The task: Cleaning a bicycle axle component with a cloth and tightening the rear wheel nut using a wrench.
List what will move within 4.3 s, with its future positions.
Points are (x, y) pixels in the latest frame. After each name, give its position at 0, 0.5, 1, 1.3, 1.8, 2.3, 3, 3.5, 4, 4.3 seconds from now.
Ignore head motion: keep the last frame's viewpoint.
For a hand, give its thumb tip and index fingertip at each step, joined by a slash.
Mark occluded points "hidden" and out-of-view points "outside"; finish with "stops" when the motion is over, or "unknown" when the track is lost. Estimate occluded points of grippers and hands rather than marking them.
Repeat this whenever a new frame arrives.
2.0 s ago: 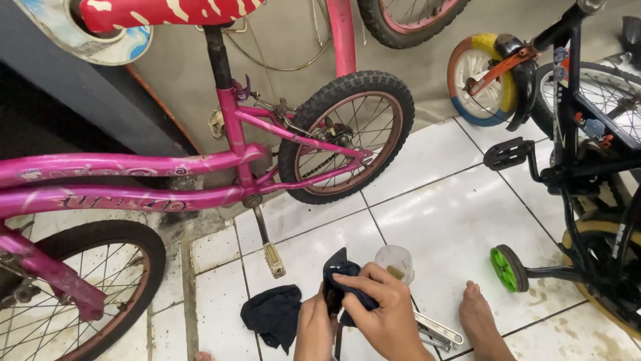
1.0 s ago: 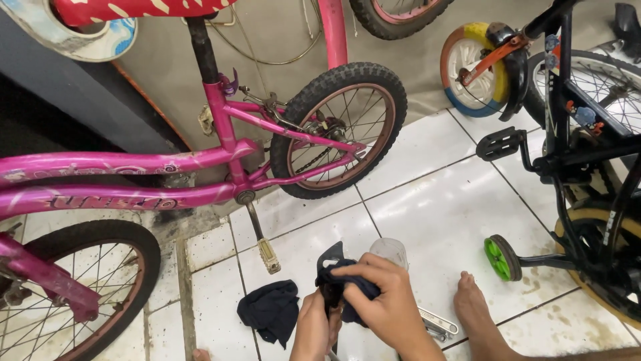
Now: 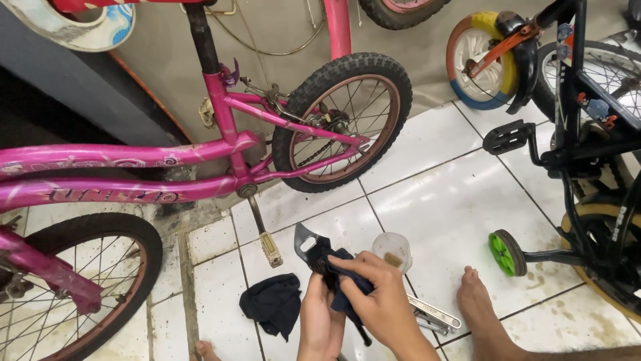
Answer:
black metal kickstand: (330, 281) (302, 275) (263, 298) (268, 302) (280, 307) (286, 316) (297, 289) (312, 284) (327, 275) (329, 272)
dark navy cloth: (350, 281) (363, 288) (331, 303) (324, 309) (348, 308) (361, 356) (330, 311) (329, 306) (351, 297) (345, 295)
left hand: (319, 270)/(344, 260) (299, 272)/(312, 265) (253, 291)/(262, 286) (248, 285)/(267, 305) (236, 287)/(270, 318) (245, 287)/(307, 270) (266, 282)/(276, 266) (270, 282)/(289, 275) (272, 280)/(295, 277) (268, 279)/(294, 276)
right hand: (344, 284)/(329, 264) (360, 275)/(343, 262) (330, 302)/(321, 286) (319, 311)/(311, 288) (342, 302)/(339, 305) outside/(349, 359) (320, 308)/(326, 298) (316, 306)/(318, 290) (340, 288)/(344, 285) (333, 290)/(337, 283)

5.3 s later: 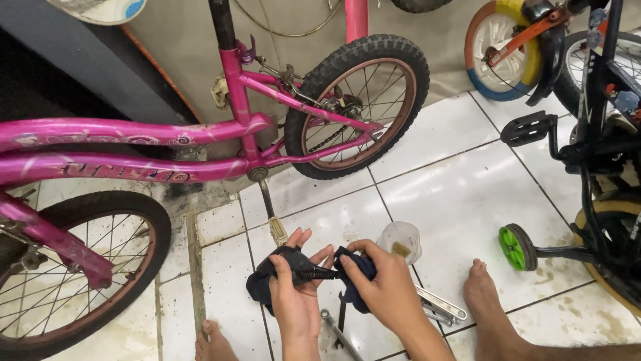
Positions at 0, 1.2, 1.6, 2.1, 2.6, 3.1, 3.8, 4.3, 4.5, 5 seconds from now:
black metal kickstand: (312, 272) (322, 272) (334, 278) (324, 279) (334, 295) (331, 294) (338, 303) (343, 294) (335, 298) (327, 296)
dark navy cloth: (356, 278) (351, 297) (366, 284) (357, 306) (364, 303) (342, 266) (343, 270) (361, 284) (351, 281) (361, 311)
left hand: (271, 255)/(297, 233) (312, 254)/(334, 242) (300, 254)/(328, 240) (271, 260)/(333, 254) (303, 248)/(339, 255) (312, 251)/(338, 256) (307, 254)/(344, 254) (308, 249)/(350, 249) (308, 255)/(341, 249) (304, 258)/(337, 250)
right hand: (345, 262)/(348, 257) (340, 277)/(333, 267) (357, 265)/(348, 261) (341, 287)/(328, 271) (353, 295)/(337, 280) (340, 283)/(331, 259) (348, 299)/(333, 269) (365, 287)/(350, 247) (356, 305)/(336, 270) (364, 302)/(338, 276)

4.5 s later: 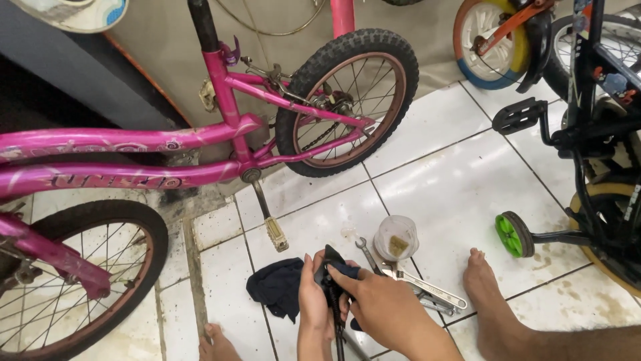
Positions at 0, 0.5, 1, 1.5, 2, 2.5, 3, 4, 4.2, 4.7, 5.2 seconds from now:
black metal kickstand: (333, 299) (325, 297) (327, 300) (315, 289) (315, 291) (332, 293) (324, 281) (325, 286) (324, 290) (319, 290) (315, 279)
dark navy cloth: (348, 281) (359, 310) (355, 315) (341, 317) (342, 321) (387, 316) (360, 309) (348, 321) (346, 321) (360, 318) (352, 307)
left hand: (303, 257)/(336, 249) (300, 260)/(332, 250) (299, 259)/(329, 257) (286, 264)/(318, 255) (253, 278)/(307, 257) (303, 275)/(302, 258) (310, 268)/(304, 258) (320, 283)/(319, 268) (319, 279)/(318, 270) (289, 266)/(301, 265) (268, 255)/(283, 264)
right hand: (353, 304)/(333, 270) (361, 301)/(334, 276) (349, 304)/(326, 284) (339, 304)/(314, 284) (346, 331)/(326, 313) (380, 304)/(355, 290) (356, 304)/(339, 276) (334, 285)/(330, 295) (334, 288)/(327, 295) (351, 282)/(342, 290) (347, 288)/(334, 280)

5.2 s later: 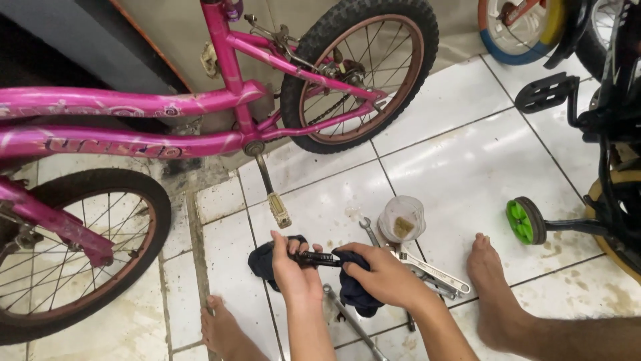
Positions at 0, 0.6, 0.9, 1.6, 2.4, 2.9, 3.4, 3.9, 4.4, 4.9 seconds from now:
black metal kickstand: (319, 259) (296, 243) (298, 244) (288, 254) (283, 267) (293, 264) (314, 258) (326, 258) (321, 269) (323, 277)
dark navy cloth: (357, 288) (326, 265) (336, 258) (324, 276) (338, 295) (338, 301) (356, 285) (358, 293) (355, 316) (361, 310)
left hand: (270, 233)/(286, 242) (233, 270)/(265, 254) (230, 269)/(262, 251) (241, 250)/(255, 243) (250, 251)/(264, 245) (259, 251)/(285, 241) (283, 236)/(312, 230) (299, 232)/(318, 216) (296, 238)/(321, 227) (288, 238)/(311, 226)
right hand: (351, 269)/(339, 260) (328, 264)/(315, 226) (342, 248)/(339, 208) (326, 269)/(309, 230) (332, 282)/(311, 272) (330, 284)/(311, 279) (354, 274)/(330, 265) (357, 276)/(327, 246) (345, 284)/(318, 254) (354, 291)/(323, 270)

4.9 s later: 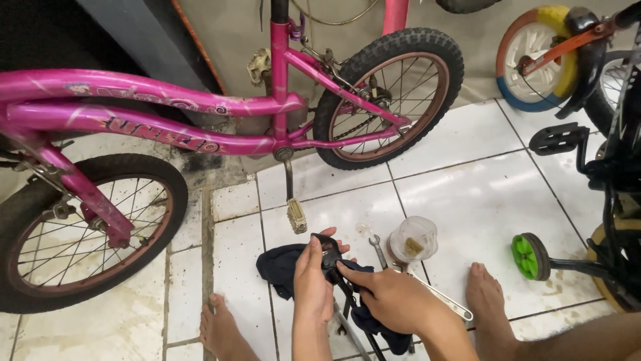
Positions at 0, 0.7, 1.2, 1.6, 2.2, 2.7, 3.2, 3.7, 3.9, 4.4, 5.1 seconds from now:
black metal kickstand: (340, 281) (352, 282) (373, 281) (373, 276) (363, 283) (348, 281) (348, 271) (358, 261) (357, 259) (344, 258) (337, 261)
dark navy cloth: (376, 316) (384, 316) (399, 311) (397, 305) (389, 310) (384, 313) (387, 310) (382, 301) (379, 298) (375, 295) (376, 291)
left hand: (311, 239)/(333, 230) (331, 238)/(351, 230) (351, 235)/(379, 241) (360, 234)/(384, 248) (349, 235)/(373, 251) (317, 232)/(342, 239) (309, 231)/(337, 234) (338, 238)/(357, 236) (336, 238)/(358, 238) (311, 239)/(332, 234) (293, 244)/(310, 235)
right hand: (371, 297)/(341, 274) (380, 292)/(353, 260) (400, 293)/(374, 255) (397, 286)/(377, 257) (384, 291)/(360, 270) (380, 300)/(346, 276) (381, 296)/(354, 275) (373, 289)/(369, 277) (373, 286)/(371, 280) (367, 268)/(355, 266) (369, 269)/(357, 268)

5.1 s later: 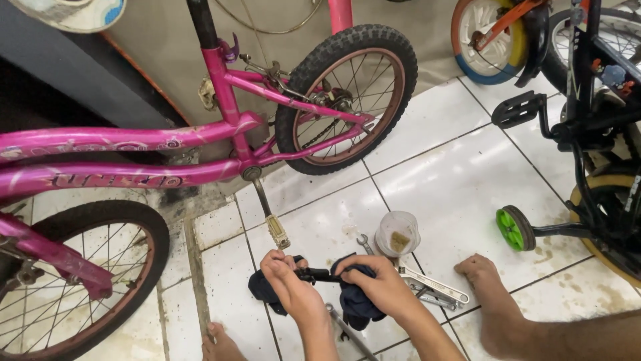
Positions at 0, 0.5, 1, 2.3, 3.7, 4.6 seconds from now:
dark navy cloth: (359, 298) (354, 302) (341, 294) (362, 318) (336, 291) (341, 292)
left hand: (268, 266)/(285, 253) (268, 268)/(284, 255) (267, 272)/(286, 262) (281, 255)/(317, 231) (269, 264)/(312, 237) (285, 258)/(342, 256)
right hand: (349, 277)/(337, 277) (340, 285)/(326, 273) (333, 290)/(321, 278) (338, 301)/(341, 304) (338, 299)/(323, 264) (343, 302)/(314, 265)

